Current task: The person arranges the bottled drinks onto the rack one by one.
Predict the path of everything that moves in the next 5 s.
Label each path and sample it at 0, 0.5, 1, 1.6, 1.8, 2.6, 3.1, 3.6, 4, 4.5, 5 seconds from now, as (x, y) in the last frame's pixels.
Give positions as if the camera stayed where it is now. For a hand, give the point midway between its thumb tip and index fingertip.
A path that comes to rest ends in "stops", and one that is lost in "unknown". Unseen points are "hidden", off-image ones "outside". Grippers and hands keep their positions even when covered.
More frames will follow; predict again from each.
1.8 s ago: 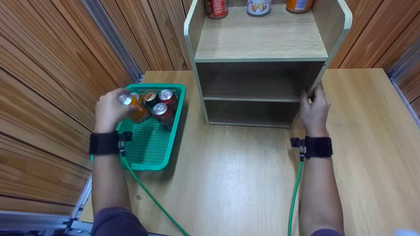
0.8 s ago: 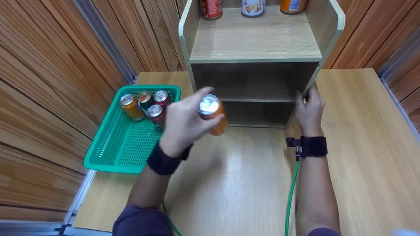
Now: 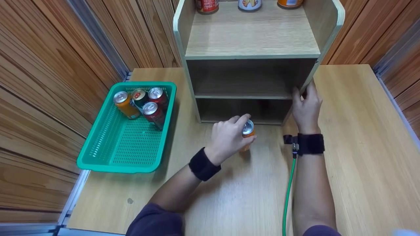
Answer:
left hand: (255, 127) (254, 128) (254, 129) (255, 131) (253, 125) (184, 65) (190, 71) stops
right hand: (301, 82) (301, 82) (302, 81) (301, 82) (301, 82) (301, 83) (301, 84) (312, 80) (300, 97) (253, 124) (241, 134)

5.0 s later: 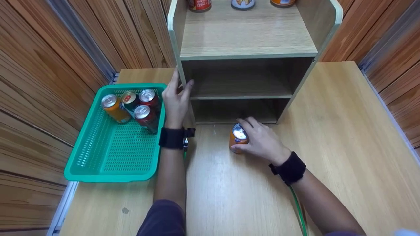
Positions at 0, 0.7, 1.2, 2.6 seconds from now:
orange soda can: (238, 139) (242, 127) (245, 106) hidden
right hand: (239, 135) (241, 123) (243, 99) unknown

